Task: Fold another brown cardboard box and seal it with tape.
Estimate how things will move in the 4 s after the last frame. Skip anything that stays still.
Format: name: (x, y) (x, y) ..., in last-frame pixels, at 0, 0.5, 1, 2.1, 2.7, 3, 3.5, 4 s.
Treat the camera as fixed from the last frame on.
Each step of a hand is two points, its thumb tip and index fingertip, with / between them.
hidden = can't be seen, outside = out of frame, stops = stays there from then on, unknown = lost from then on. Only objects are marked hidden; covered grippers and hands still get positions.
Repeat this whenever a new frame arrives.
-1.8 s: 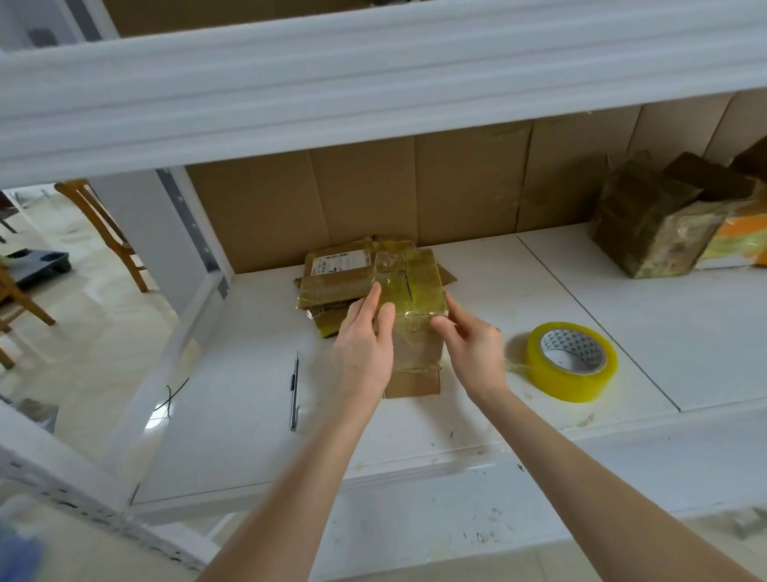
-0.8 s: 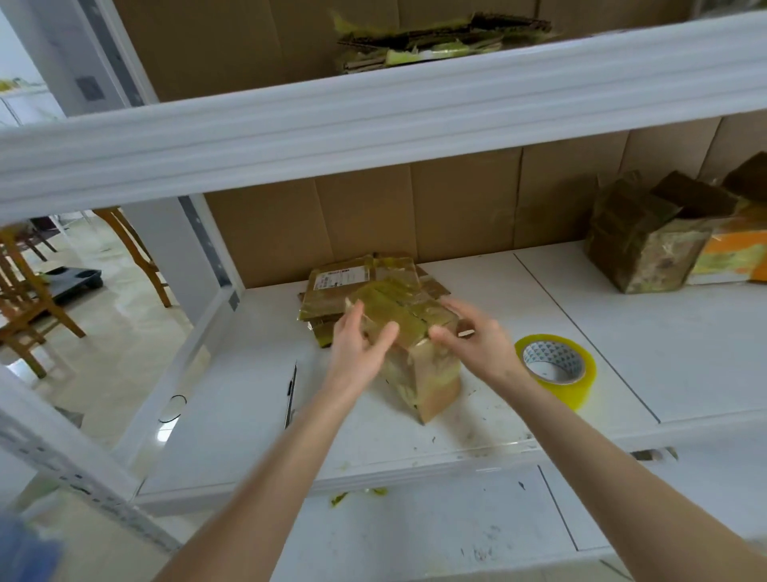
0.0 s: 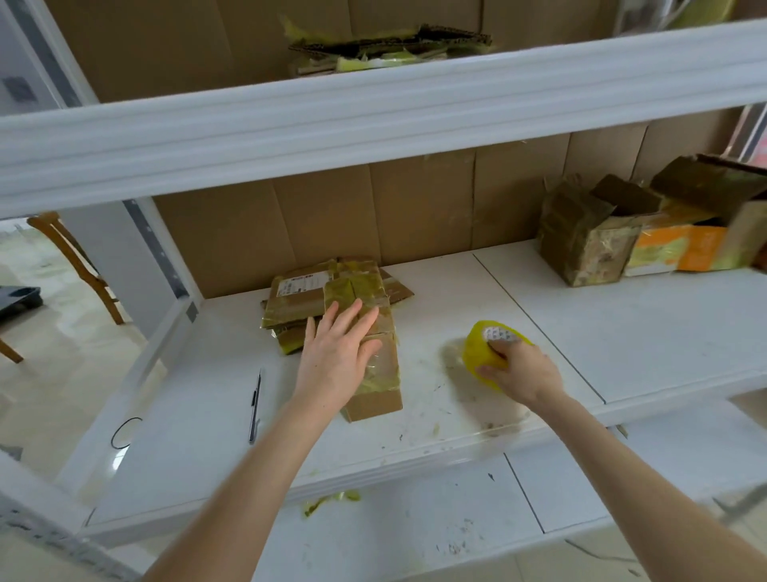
yellow tape roll: (494, 350) (463, 339) (451, 375) (460, 341) (430, 332) (417, 338) (423, 350) (444, 347)
left hand: (380, 338)/(371, 301) (419, 297)/(421, 308) (335, 340)/(341, 349) (276, 347)/(280, 349) (295, 335)/(299, 336) (320, 330)/(318, 328) (356, 339)/(369, 312) (347, 343)/(373, 313)
right hand: (479, 362)/(485, 352) (443, 333)/(458, 336) (461, 370)/(459, 373) (442, 318)/(439, 316) (414, 315)/(416, 307) (395, 325)/(409, 307) (404, 339)/(418, 321) (431, 337)/(437, 322)

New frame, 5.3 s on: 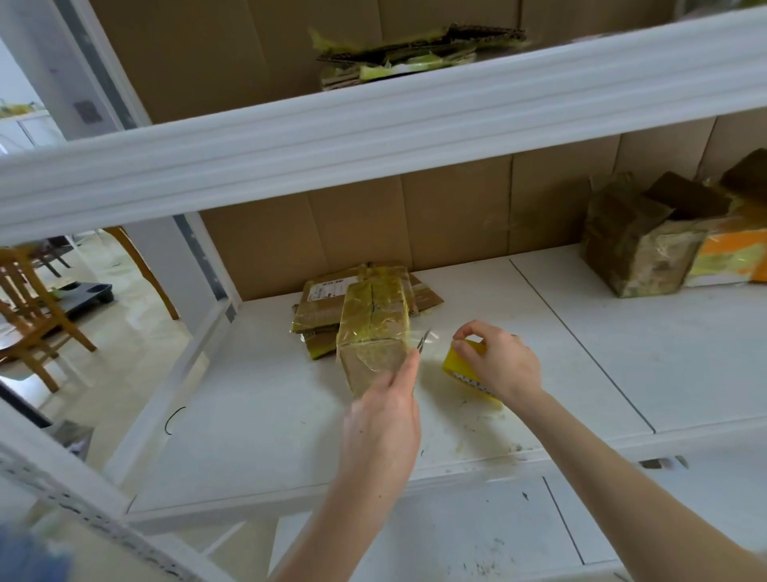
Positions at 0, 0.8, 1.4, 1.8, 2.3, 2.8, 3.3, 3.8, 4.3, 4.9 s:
yellow tape roll: (472, 370) (471, 367) (490, 369) (479, 368) (505, 370) (509, 357) (517, 387) stops
thin metal craft knife: (421, 344) (432, 355) (286, 340) (277, 374) (267, 408) stops
left hand: (404, 383)/(413, 332) (412, 379)/(432, 356) (278, 356)/(278, 338) (282, 377)/(278, 361) (480, 341)/(478, 334) (480, 330)/(466, 333) (323, 352)/(321, 328) (363, 341)/(333, 313) (339, 348)/(339, 319) (358, 317)/(340, 307)
right hand: (457, 335)/(457, 341) (462, 336)/(461, 345) (481, 324)/(481, 329) (472, 331)/(471, 332) (501, 336)/(499, 337) (495, 341)/(496, 316) (447, 351)/(448, 332) (377, 339)/(408, 305) (413, 349)/(407, 318) (383, 307)/(402, 314)

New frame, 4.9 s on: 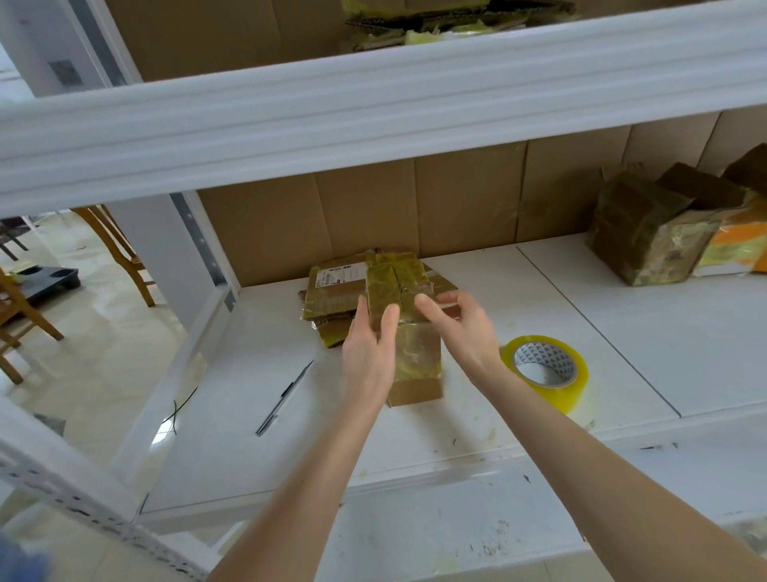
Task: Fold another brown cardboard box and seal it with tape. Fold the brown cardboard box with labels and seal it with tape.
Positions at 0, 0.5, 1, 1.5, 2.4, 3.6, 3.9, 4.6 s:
small taped brown cardboard box: (404, 324) (410, 326) (563, 237) outside outside outside hidden hidden
thin metal craft knife: (284, 397) (284, 397) (284, 397) (284, 397) (284, 397) (284, 397) (284, 397) (304, 367)
brown cardboard box with white label: (339, 288) (339, 288) (339, 288) (339, 288) (339, 288) (339, 288) (339, 288) (357, 289)
left hand: (392, 305)/(366, 294) (394, 304)/(397, 301) (534, 285)/(551, 234) outside outside (620, 347)/(592, 306) (510, 351)/(483, 315) (290, 375)/(286, 367)
right hand: (419, 294)/(432, 301) (426, 290)/(430, 294) (602, 221)/(582, 237) outside outside (646, 325)/(638, 290) (529, 330)/(523, 297) (411, 281)/(425, 286)

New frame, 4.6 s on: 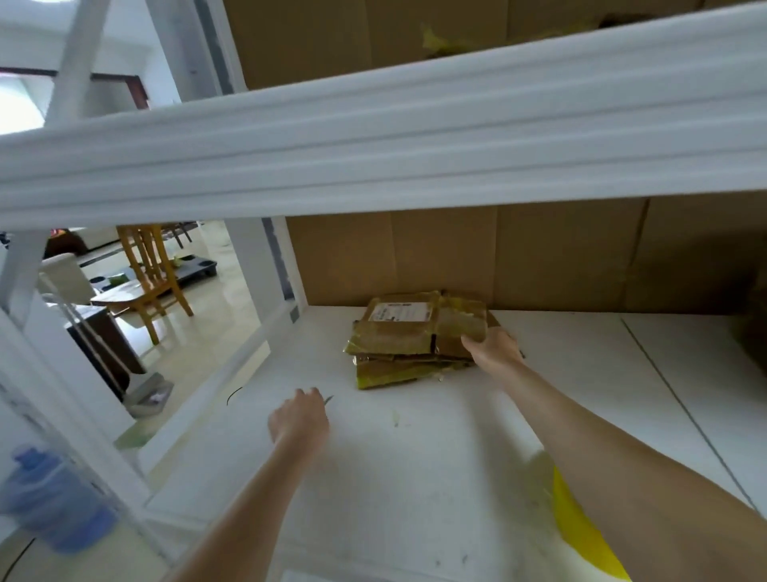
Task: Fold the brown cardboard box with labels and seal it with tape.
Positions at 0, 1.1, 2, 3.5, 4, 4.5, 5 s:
thin metal craft knife: (324, 403) (255, 435) stops
brown cardboard box with white label: (419, 326) (413, 320) (411, 392) (430, 411) (436, 407) (438, 411) (435, 421)
left hand: (312, 406)/(312, 396) (293, 300)/(298, 305) (345, 388)/(290, 317) (376, 376)/(371, 371) (394, 352)/(379, 275) (403, 342)/(398, 309) (410, 380)/(423, 334)
right hand: (463, 335)/(479, 343) (479, 348)/(487, 349) (429, 433)/(537, 327) (457, 394)/(465, 351) (467, 395)/(516, 303) (476, 346)/(474, 326) (484, 339)/(474, 336)

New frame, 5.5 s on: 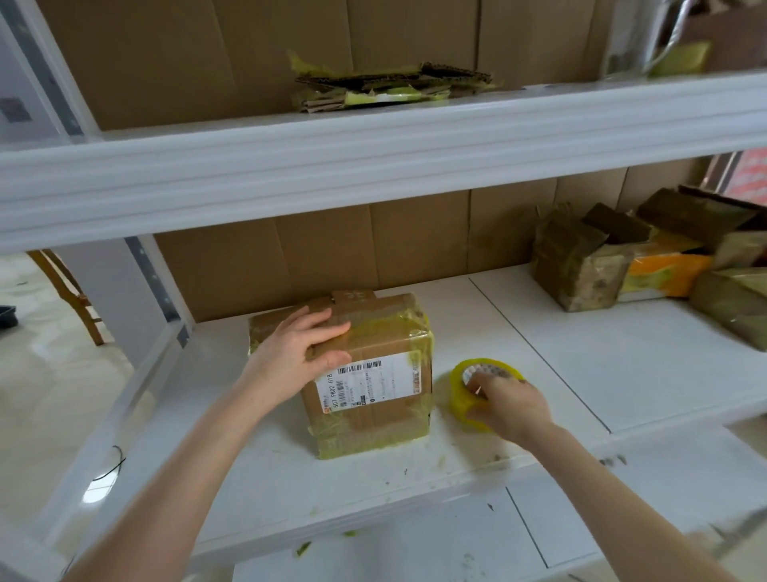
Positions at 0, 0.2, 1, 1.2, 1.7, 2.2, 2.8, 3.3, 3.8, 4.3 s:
yellow tape roll: (485, 391) (480, 301) (354, 284) (358, 281) (372, 274) (361, 286) (410, 274) (472, 280) (483, 287) (500, 359)
brown cardboard box with white label: (367, 377) (366, 374) (368, 370) (368, 370) (368, 370) (368, 370) (372, 370) (377, 370) (377, 368) (382, 364)
left hand: (348, 355)/(348, 316) (348, 353)/(350, 317) (302, 287)/(305, 310) (292, 296)/(292, 318) (272, 322)/(271, 340) (276, 339)/(275, 327) (346, 352)/(324, 299) (398, 351)/(367, 298) (390, 347)/(380, 296) (389, 344)/(386, 301)
right hand: (466, 405)/(465, 380) (484, 275)/(471, 271) (351, 283)/(357, 258) (363, 283)/(363, 247) (347, 268)/(342, 237) (333, 275)/(319, 232) (404, 268)/(395, 231) (444, 269)/(452, 234) (484, 295)/(474, 256) (494, 361)/(479, 325)

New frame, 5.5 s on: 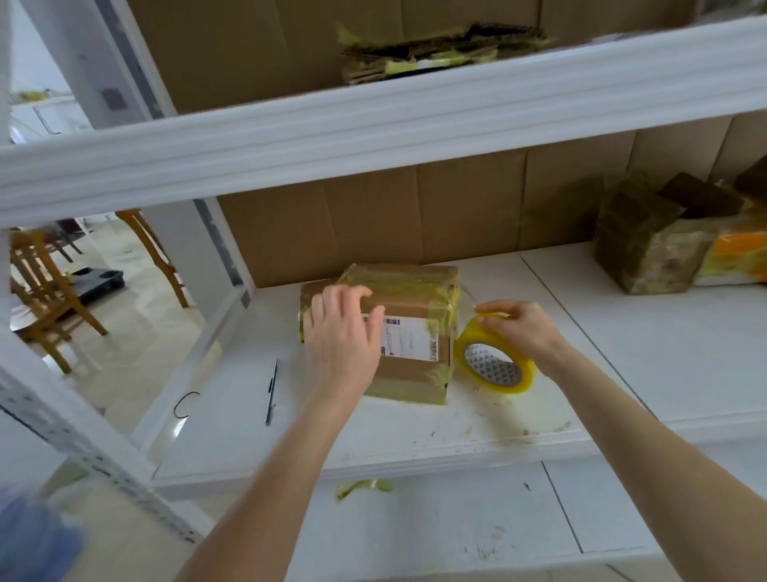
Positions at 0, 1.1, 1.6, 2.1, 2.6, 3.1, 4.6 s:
yellow tape roll: (495, 355) (496, 350) (522, 356) (520, 359) (522, 352) (533, 366) (494, 353)
thin metal craft knife: (272, 391) (469, 272) (462, 282) (483, 283) hidden hidden hidden
brown cardboard box with white label: (398, 334) (386, 322) stops
left hand: (375, 303)/(362, 296) (453, 279)/(442, 285) (444, 293)/(432, 292) (439, 313)/(463, 276) (438, 312)/(454, 303) (447, 312)/(473, 295) (304, 334)/(299, 324)
right hand: (479, 316)/(473, 307) (475, 318)/(474, 306) (491, 316)/(491, 309) (497, 303)/(498, 317) (500, 299)/(495, 310) (505, 307)/(510, 321) (501, 305)/(498, 315)

